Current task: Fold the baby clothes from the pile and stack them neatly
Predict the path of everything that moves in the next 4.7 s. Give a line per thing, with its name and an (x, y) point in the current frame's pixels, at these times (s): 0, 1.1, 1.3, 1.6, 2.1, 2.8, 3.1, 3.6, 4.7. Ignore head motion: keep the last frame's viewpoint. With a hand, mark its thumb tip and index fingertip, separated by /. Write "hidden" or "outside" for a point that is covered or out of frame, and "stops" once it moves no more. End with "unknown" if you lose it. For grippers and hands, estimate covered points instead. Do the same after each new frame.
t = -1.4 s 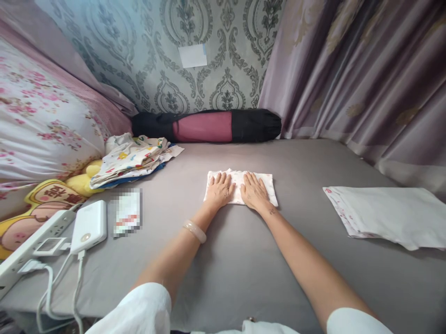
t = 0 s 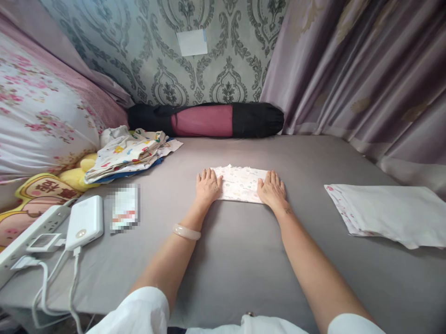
pale pink patterned baby garment: (240, 184) (240, 184) (241, 185) (242, 185) (241, 184) (248, 155) (249, 179) (246, 193) (246, 190)
left hand: (221, 177)/(214, 171) (221, 173)/(220, 169) (221, 174)/(220, 170) (221, 175)/(220, 171) (221, 173)/(221, 171) (221, 144)/(222, 144) (219, 173)/(224, 173) (215, 198)/(223, 199) (242, 185)/(239, 177)
right hand: (262, 180)/(270, 173) (261, 173)/(260, 171) (261, 174)/(259, 172) (262, 176)/(260, 174) (261, 173)/(260, 170) (278, 152)/(272, 150) (280, 178)/(269, 177) (278, 205)/(267, 204) (245, 188)/(241, 177)

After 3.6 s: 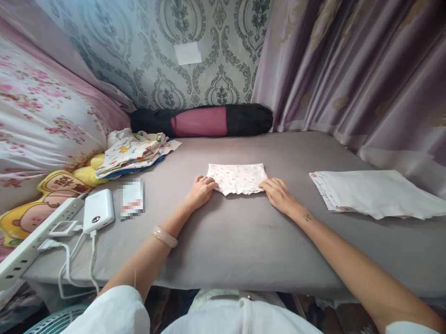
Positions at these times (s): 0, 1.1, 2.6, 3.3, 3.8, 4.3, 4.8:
left hand: (212, 187)/(219, 187) (236, 175)/(234, 170) (225, 169)/(218, 165) (232, 172)/(225, 166) (215, 164)/(219, 164) (191, 165)/(198, 167) (188, 166)/(194, 167)
right hand: (267, 189)/(258, 190) (238, 177)/(236, 169) (251, 172)/(254, 165) (244, 174)/(245, 167) (233, 174)/(236, 166) (224, 173)/(229, 166) (216, 173)/(220, 166)

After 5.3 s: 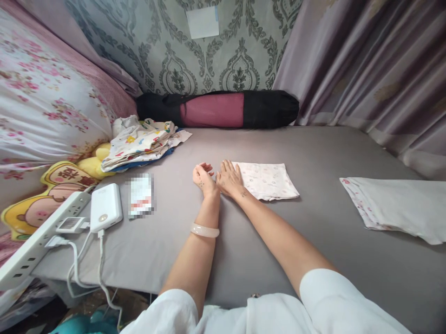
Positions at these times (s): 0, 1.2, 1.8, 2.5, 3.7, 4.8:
pale pink patterned baby garment: (259, 181) (259, 181) (259, 181) (261, 181) (282, 178) outside
left hand: (197, 166)/(205, 164) (250, 183)/(251, 174) (260, 193)/(251, 174) (238, 172)/(234, 166) (253, 161)/(245, 162) (411, 195)/(408, 197)
right hand: (218, 172)/(221, 162) (259, 174)/(260, 165) (268, 174)/(270, 166) (291, 172)/(286, 172) (309, 174)/(307, 176) unknown

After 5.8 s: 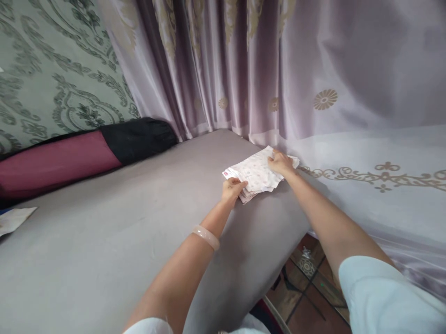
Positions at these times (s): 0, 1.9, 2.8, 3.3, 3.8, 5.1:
pale pink patterned baby garment: (258, 173) (144, 253) stops
baby shirt with colorful letters: outside outside outside outside outside (128, 189)
left hand: (249, 182)/(243, 183) (147, 239)/(144, 241) outside unknown
right hand: (270, 158)/(271, 154) (193, 196)/(195, 180) (155, 222)/(162, 206) (154, 222)/(161, 206) (156, 221)/(160, 206) (114, 223)/(127, 197)

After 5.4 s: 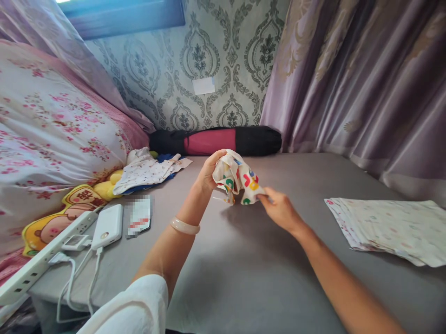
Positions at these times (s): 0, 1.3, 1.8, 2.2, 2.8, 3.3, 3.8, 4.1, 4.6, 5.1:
baby shirt with colorful letters: (236, 176) (268, 199) (272, 200) (268, 197) (251, 181) (254, 137) (255, 141) (248, 154) (241, 263) (244, 227)
right hand: (260, 193)/(258, 195) (280, 174)/(278, 175) (293, 170)/(291, 173) (299, 174)/(297, 179) (329, 86)/(324, 100) (320, 81)/(311, 93) (332, 78)/(320, 82) (368, 63)/(352, 73) (329, 108)/(322, 116) (276, 177)/(272, 180)

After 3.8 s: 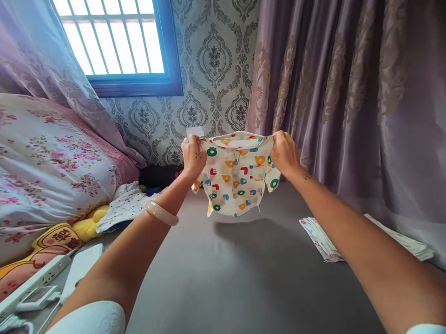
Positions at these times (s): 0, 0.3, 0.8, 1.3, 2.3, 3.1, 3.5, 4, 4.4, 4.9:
baby shirt with colorful letters: (236, 174) (230, 193) (232, 263) (233, 249) (232, 233) stops
left hand: (197, 143)/(202, 141) (186, 143)/(188, 139) (184, 154)/(187, 157) (209, 203)/(210, 205) (215, 199)/(215, 200) (198, 200)/(191, 203) (192, 205)/(189, 207) (213, 207)/(213, 204) (216, 214)/(214, 207) (214, 254)/(214, 240)
right hand: (275, 139)/(270, 139) (284, 138)/(281, 139) (274, 155)/(274, 159) (256, 203)/(254, 206) (242, 199)/(242, 201) (267, 205)/(267, 206) (267, 205)/(269, 206) (245, 205)/(245, 201) (243, 210)/(245, 204) (242, 248)/(240, 236)

